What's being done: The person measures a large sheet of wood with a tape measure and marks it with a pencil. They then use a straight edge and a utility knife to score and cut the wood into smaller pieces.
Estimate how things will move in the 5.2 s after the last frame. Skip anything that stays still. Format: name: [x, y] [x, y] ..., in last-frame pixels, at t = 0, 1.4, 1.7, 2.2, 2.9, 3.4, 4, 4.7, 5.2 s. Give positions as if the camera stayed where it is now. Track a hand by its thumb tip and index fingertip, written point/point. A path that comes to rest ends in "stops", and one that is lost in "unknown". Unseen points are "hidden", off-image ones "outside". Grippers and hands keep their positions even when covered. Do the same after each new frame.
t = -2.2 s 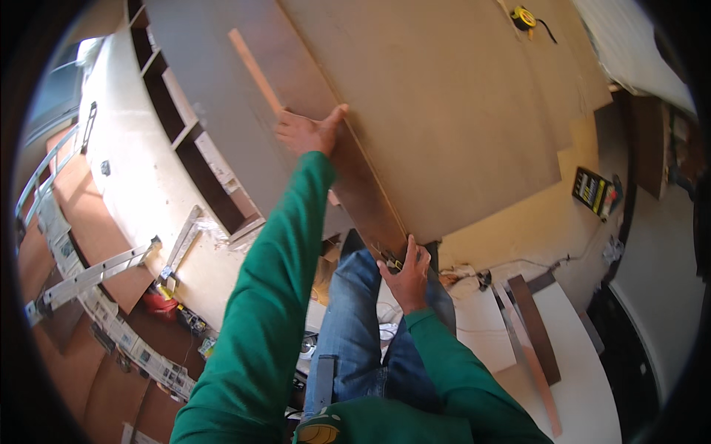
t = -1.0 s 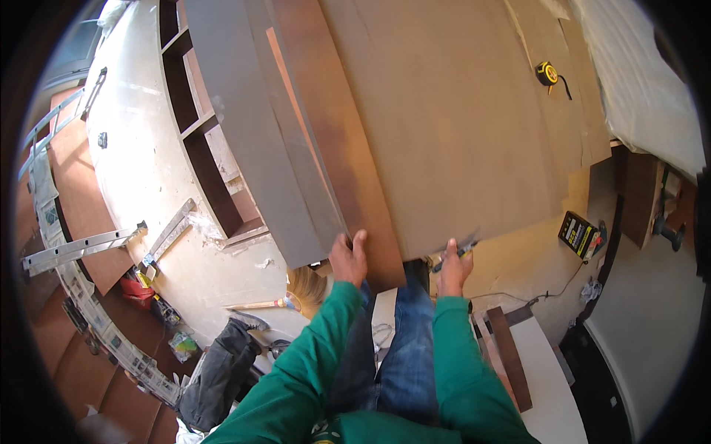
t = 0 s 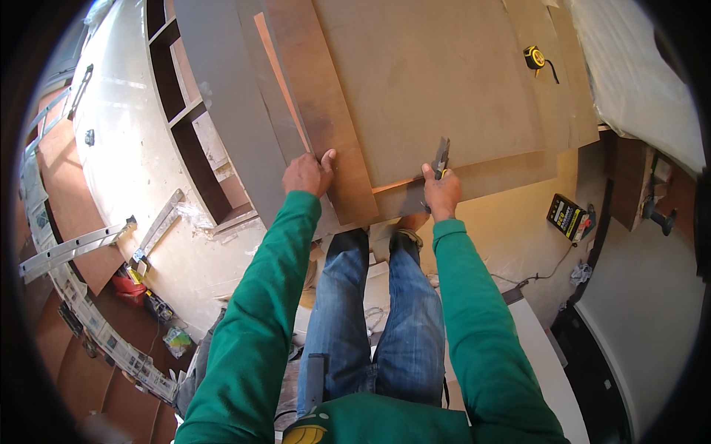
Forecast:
long brown wooden plank: [314, 87] [313, 55] [314, 62] [315, 75] [315, 93] [316, 95] [322, 89] [319, 70] [316, 64]
black and yellow utility knife: [440, 166] [505, 127] stops
large brown laminate sheet: [417, 69] [416, 43] stops
left hand: [332, 152]/[314, 166] [371, 159]/[312, 151] [371, 161]/[313, 153] [367, 168]/[311, 153] [335, 170]/[308, 135] [331, 168]/[315, 156] [333, 163]/[314, 130] [334, 158]/[314, 127] [335, 154]/[307, 131]
right hand: [425, 167]/[438, 178] [402, 200]/[407, 203] [378, 207]/[382, 215] [369, 214]/[376, 209] [373, 208]/[378, 198] [375, 207]/[379, 194] [378, 203]/[384, 189] [379, 197]/[383, 185] [372, 185]/[383, 191]

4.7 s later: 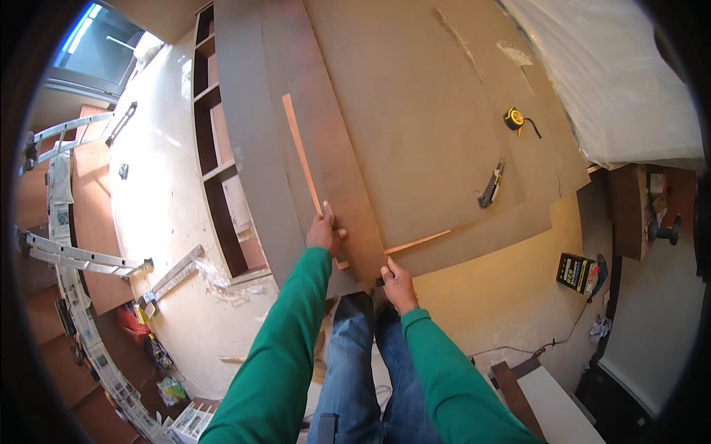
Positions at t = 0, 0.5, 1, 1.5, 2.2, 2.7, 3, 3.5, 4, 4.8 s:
long brown wooden plank: [329, 150] [327, 144] [324, 146] [323, 142] [323, 142] [324, 145] [324, 146] [332, 167] [338, 181] [338, 196]
left hand: [341, 230]/[324, 200] [341, 225]/[318, 203] [341, 118]/[298, 117] [335, 112]/[297, 116] [335, 112]/[298, 114] [336, 112]/[296, 115] [337, 109]/[298, 114] [337, 243]/[317, 211] [341, 254]/[330, 227] [337, 256]/[324, 225]
right hand: [381, 265]/[386, 256] [374, 254]/[385, 260] [375, 261]/[386, 266] [376, 265]/[389, 270] [376, 267]/[389, 272] [373, 265]/[385, 270] [372, 264]/[385, 269] [370, 259]/[383, 265] [371, 257]/[380, 260] [370, 254]/[374, 252]

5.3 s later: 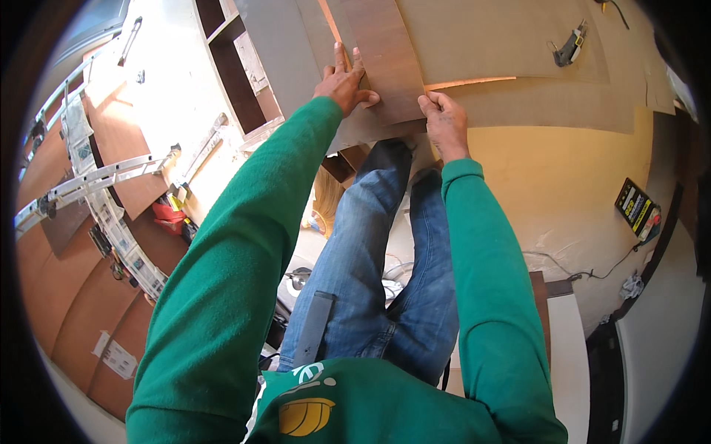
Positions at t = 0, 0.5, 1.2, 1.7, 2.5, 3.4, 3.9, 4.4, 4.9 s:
long brown wooden plank: [371, 28] [372, 31] [374, 32] [376, 28] outside outside outside stops
left hand: [377, 98]/[357, 51] [378, 97]/[359, 52] [377, 98]/[359, 51] [378, 100]/[360, 51] [378, 111]/[361, 58] [379, 85]/[350, 45] outside stops
right hand: [420, 97]/[424, 95] [421, 98]/[426, 95] [422, 97]/[425, 96] [425, 97]/[426, 98] [425, 107]/[427, 105] [423, 107]/[428, 119] [425, 118]/[430, 124] stops

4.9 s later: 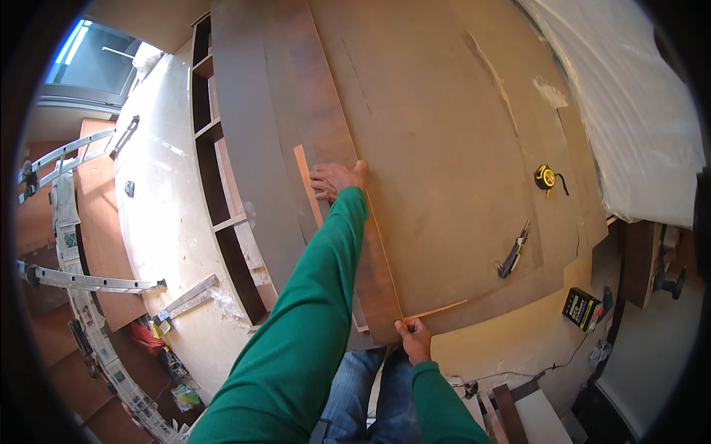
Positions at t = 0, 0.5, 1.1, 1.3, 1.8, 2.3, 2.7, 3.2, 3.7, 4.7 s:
left hand: [360, 169]/[318, 172] [360, 168]/[316, 172] [360, 167]/[316, 172] [360, 167]/[316, 172] [360, 167]/[317, 172] [361, 166]/[319, 173] [358, 166]/[317, 174] [358, 161]/[312, 169] [362, 220]/[324, 177] [368, 241]/[325, 188]
right hand: [397, 323]/[402, 327] [397, 323]/[402, 328] [396, 323]/[402, 328] [397, 323]/[402, 328] [397, 323]/[401, 327] [396, 323]/[402, 327] [396, 324]/[401, 327] [395, 323]/[401, 327] [396, 321]/[403, 324] [475, 294]/[481, 299]

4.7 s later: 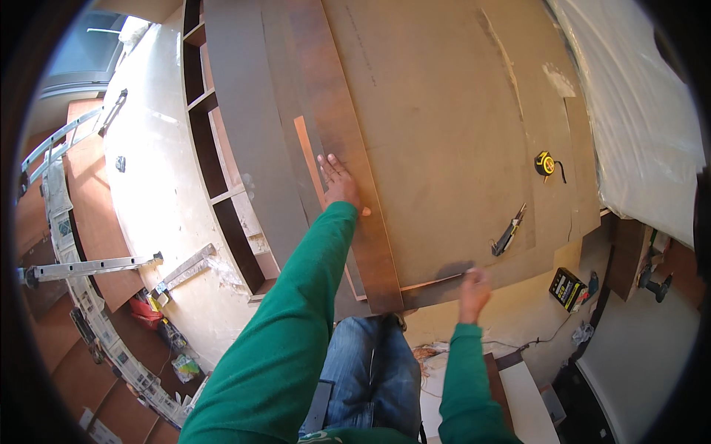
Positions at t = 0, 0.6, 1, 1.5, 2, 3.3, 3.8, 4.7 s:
black and yellow utility knife: [508, 232] [515, 228] [510, 235] [458, 243] [431, 270] [379, 123] [367, 111] [362, 109]
right hand: [470, 269]/[475, 273] [508, 234]/[515, 242] [511, 229]/[507, 232] [470, 225]/[454, 230] [434, 257]/[424, 265] [378, 132]/[385, 142] [363, 116]/[375, 128] [358, 121]/[365, 127]

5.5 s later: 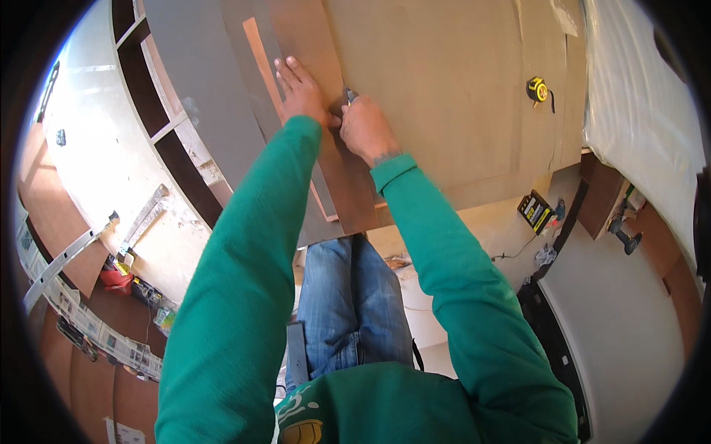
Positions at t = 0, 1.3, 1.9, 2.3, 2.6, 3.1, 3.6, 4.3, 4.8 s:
black and yellow utility knife: [351, 98] [395, 227] [330, 13] [329, 6] [330, 18] [366, 163] [379, 213] [371, 81] [330, 11]
right hand: [346, 110]/[359, 111] [390, 240]/[401, 245] [323, 21]/[338, 27] [321, 18]/[329, 27] [327, 42]/[334, 46] [363, 174]/[373, 175] [376, 224]/[385, 225] [365, 95]/[375, 102] [323, 19]/[337, 26]

